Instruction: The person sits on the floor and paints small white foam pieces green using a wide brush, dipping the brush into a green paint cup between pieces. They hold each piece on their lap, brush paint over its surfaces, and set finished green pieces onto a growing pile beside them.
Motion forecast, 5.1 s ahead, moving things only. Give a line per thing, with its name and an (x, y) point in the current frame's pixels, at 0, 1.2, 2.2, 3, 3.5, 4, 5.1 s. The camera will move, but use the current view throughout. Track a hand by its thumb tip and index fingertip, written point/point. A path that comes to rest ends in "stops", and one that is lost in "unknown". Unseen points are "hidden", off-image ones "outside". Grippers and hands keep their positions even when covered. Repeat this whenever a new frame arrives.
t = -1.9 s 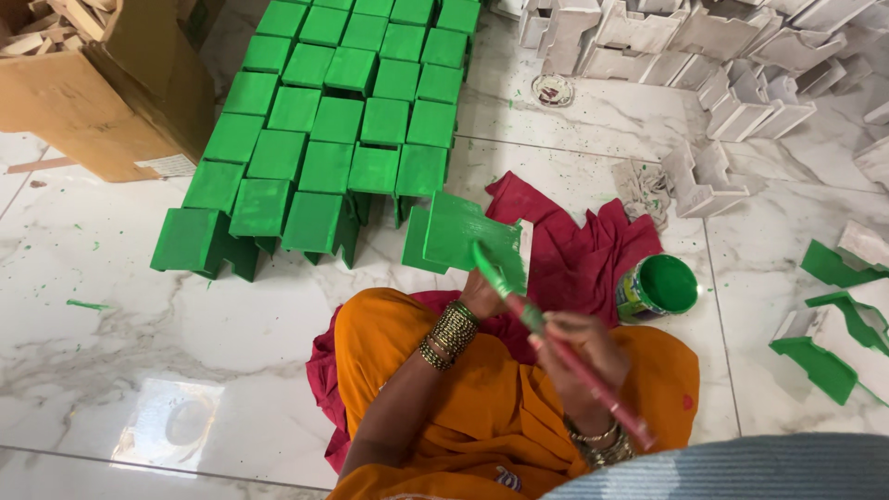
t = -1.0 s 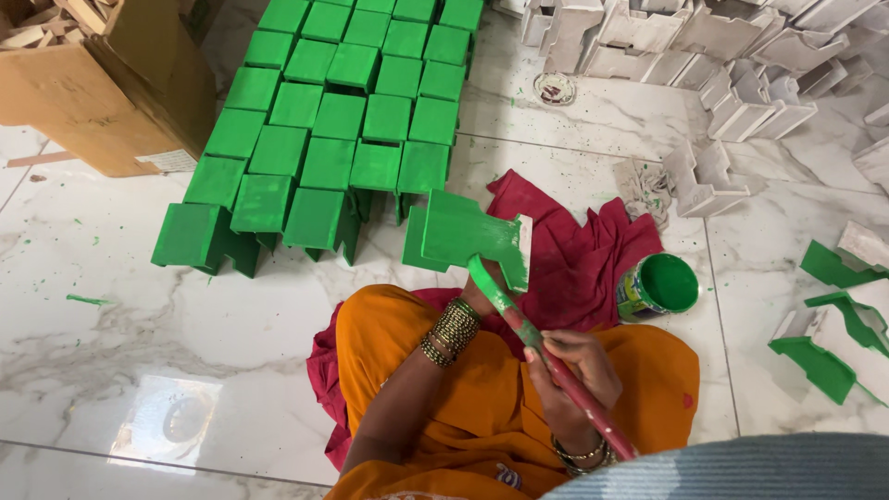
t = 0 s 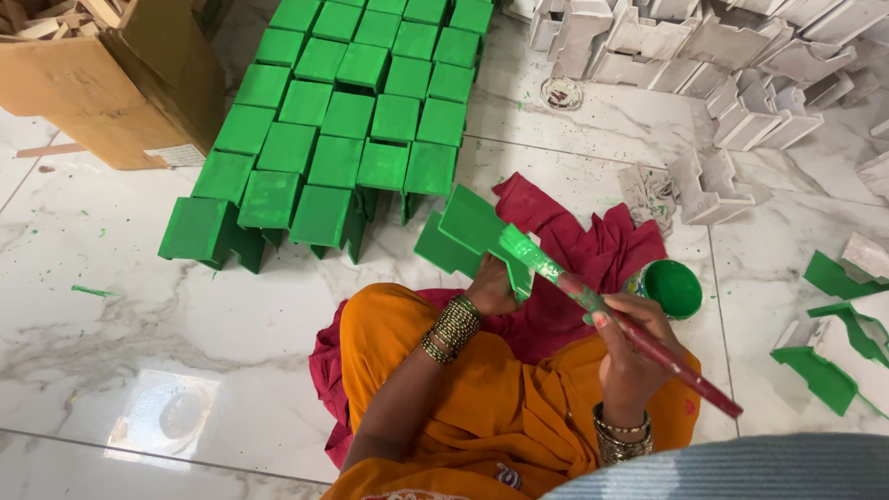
foam piece painted partly green: (474, 236) (492, 245) (489, 248) (492, 250) (485, 254) (486, 262) (495, 256)
red-handled paintbrush: (614, 318) (653, 319) (653, 323) (648, 324) (770, 338) (702, 297) (761, 339)
left hand: (521, 295)/(534, 257) (524, 306)/(532, 287) (520, 310)/(531, 287) (521, 314)/(526, 293) (520, 307)/(528, 293) (511, 317)/(518, 307) (521, 312)/(531, 297)
right hand: (596, 314)/(611, 305) (629, 309)/(645, 299) (625, 315)/(644, 304) (626, 316)/(641, 305) (728, 320)/(752, 319) (685, 292)/(697, 287) (744, 333)/(763, 330)

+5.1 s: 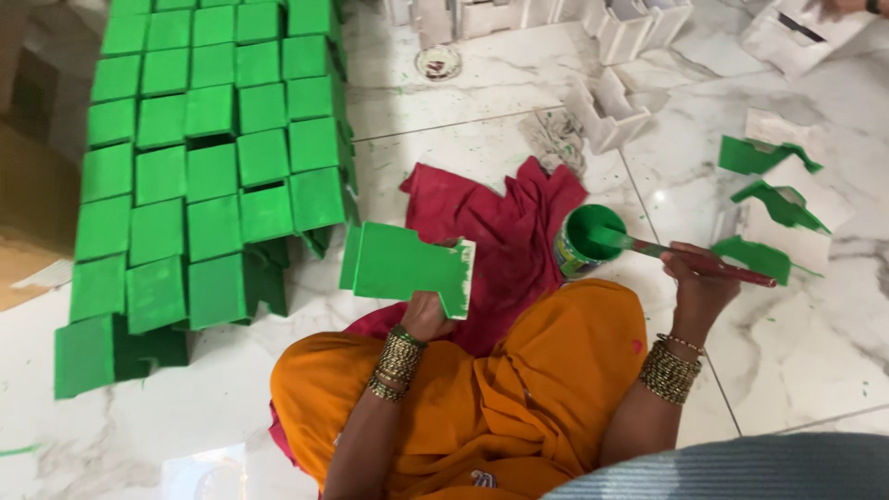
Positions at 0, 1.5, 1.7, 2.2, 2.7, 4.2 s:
foam piece painted partly green: (408, 265) (394, 271) (391, 271) (393, 267) (401, 269) (382, 269)
red-handled paintbrush: (681, 257) (552, 263) (567, 259) (595, 254) (593, 255) (596, 277)
left hand: (454, 310)/(457, 293) (454, 293)/(452, 247) (453, 292)/(447, 241) (451, 293)/(448, 246) (454, 300)/(450, 279) (442, 285)/(433, 238)
right hand: (664, 256)/(680, 247) (564, 266)/(571, 250) (577, 263)/(582, 247) (594, 257)/(601, 243) (596, 259)/(603, 244) (579, 283)/(589, 267)

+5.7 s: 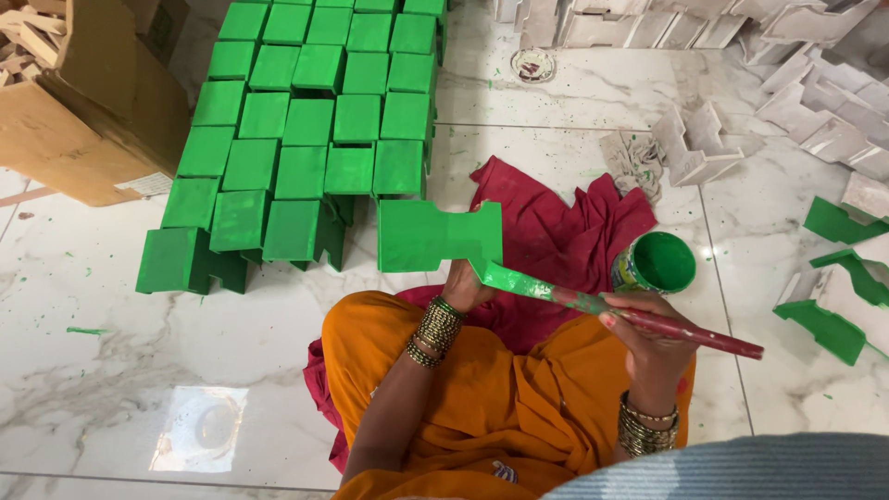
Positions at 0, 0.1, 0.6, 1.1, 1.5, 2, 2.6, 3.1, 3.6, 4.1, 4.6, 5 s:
foam piece painted partly green: (439, 237) (437, 236) (436, 235) (439, 233) (437, 233) (436, 233) (434, 233) (434, 232) (448, 245) (455, 247) (469, 248) (471, 246)
red-handled paintbrush: (620, 314) (626, 311) (646, 317) (640, 321) (654, 319) (648, 298) (620, 298) (622, 300) (650, 292) (638, 314) (602, 318) (618, 320)
left hand: (497, 274)/(495, 263) (497, 272)/(495, 262) (496, 273)/(494, 256) (497, 274)/(494, 259) (496, 278)/(492, 262) (497, 272)/(492, 257) (498, 271)/(491, 259) (497, 270)/(490, 263) (500, 279)/(501, 259) (505, 283)/(512, 261) (507, 304)/(514, 276) (507, 305)/(515, 279)
right hand: (608, 316)/(624, 299) (612, 312)/(628, 296) (620, 314)/(635, 299) (615, 319)/(632, 303) (630, 314)/(646, 306) (655, 303)/(662, 287) (621, 302)/(627, 288) (622, 302)/(630, 289) (662, 299)/(669, 284) (631, 311)/(645, 303) (582, 314)/(594, 302) (596, 313)/(610, 300)

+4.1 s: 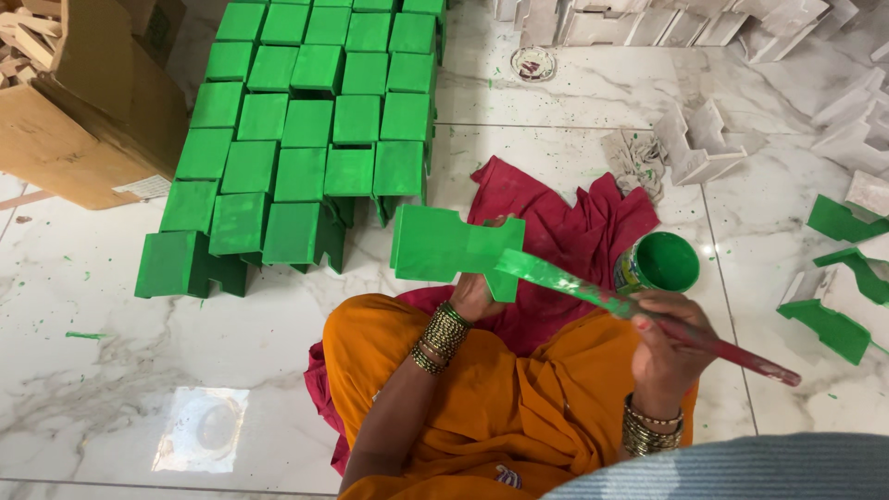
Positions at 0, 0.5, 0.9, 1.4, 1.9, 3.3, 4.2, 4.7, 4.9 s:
foam piece painted partly green: (456, 249) (470, 249) (472, 247) (482, 250) (488, 251) (482, 246) stops
red-handled paintbrush: (645, 317) (608, 321) (625, 324) (659, 325) (619, 287) (635, 334) (553, 331) (545, 331) (599, 360)
left hand: (507, 285)/(514, 263) (510, 306)/(517, 277) (510, 307)/(517, 280) (513, 309)/(524, 279) (513, 314)/(520, 291) (512, 310)/(520, 291) (512, 312)/(526, 284) (512, 310)/(526, 284) (516, 306)/(525, 285)
right hand: (638, 314)/(652, 305) (587, 317)/(600, 305) (602, 317)/(617, 303) (620, 307)/(633, 299) (590, 277)/(601, 267) (595, 317)/(610, 309) (528, 322)/(536, 313) (519, 326)/(527, 313) (555, 339)/(566, 330)

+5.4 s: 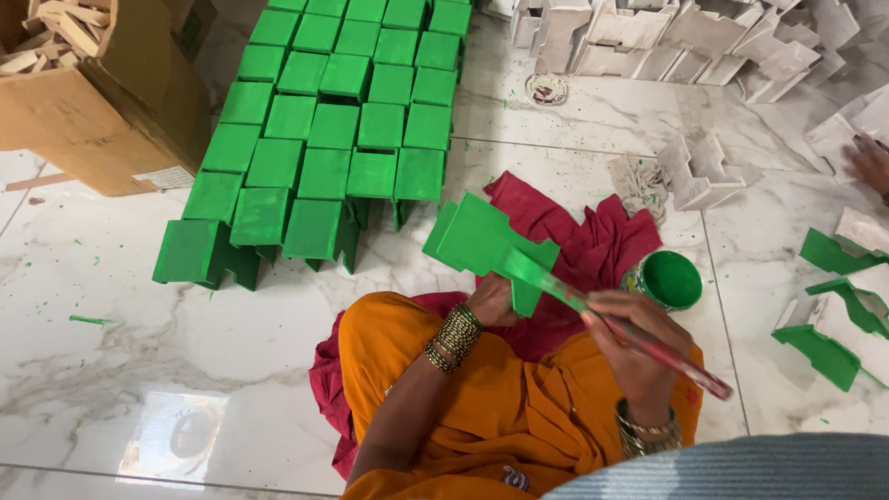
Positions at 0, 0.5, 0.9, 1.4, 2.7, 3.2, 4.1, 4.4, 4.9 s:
red-handled paintbrush: (615, 325) (592, 323) (634, 348) (672, 343) (608, 360) (601, 354) (708, 341) (679, 331) (740, 319)
left hand: (523, 305)/(534, 286) (520, 306)/(531, 281) (518, 304)/(530, 280) (517, 305)/(529, 283) (526, 314)/(536, 294) (524, 313)/(535, 294) (521, 299)/(520, 273) (508, 282)/(508, 255) (453, 268)/(424, 222)
right hand: (590, 310)/(604, 301) (570, 316)/(582, 306) (600, 332)/(613, 322) (633, 328)/(646, 316) (590, 358)/(573, 345) (587, 352)/(569, 340) (671, 333)/(689, 318) (649, 318)/(673, 304) (713, 300)/(739, 302)

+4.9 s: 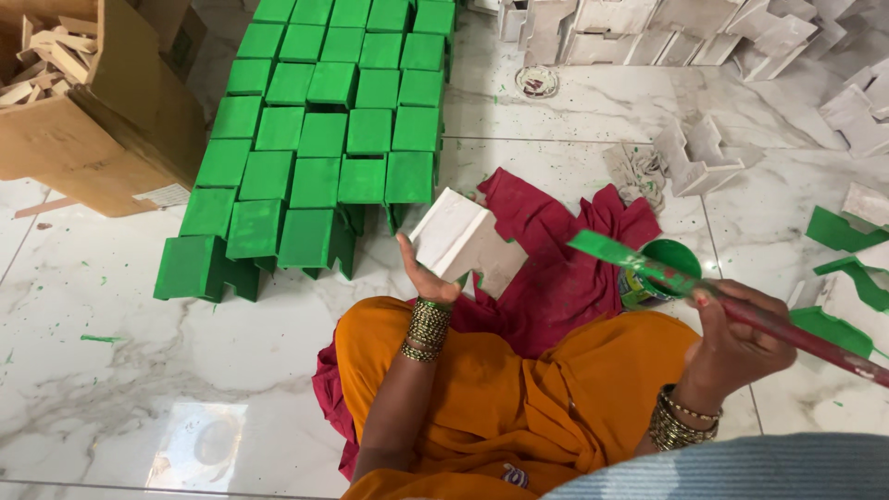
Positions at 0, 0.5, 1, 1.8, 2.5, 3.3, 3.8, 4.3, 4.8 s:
red-handled paintbrush: (729, 307) (746, 300) (705, 271) (768, 302) (791, 337) (598, 269) (577, 264) stops
left hand: (443, 270)/(413, 224) (390, 242)/(428, 213) (424, 242)/(445, 210) (437, 242)/(453, 206) (417, 245)/(431, 222) (409, 239)/(437, 212) stops
right hand: (701, 288)/(728, 289) (719, 293)/(741, 287) (684, 268)/(694, 266) (752, 295)/(771, 290) (789, 328)/(802, 327) (618, 282)/(628, 267) (593, 277)/(606, 264) stops

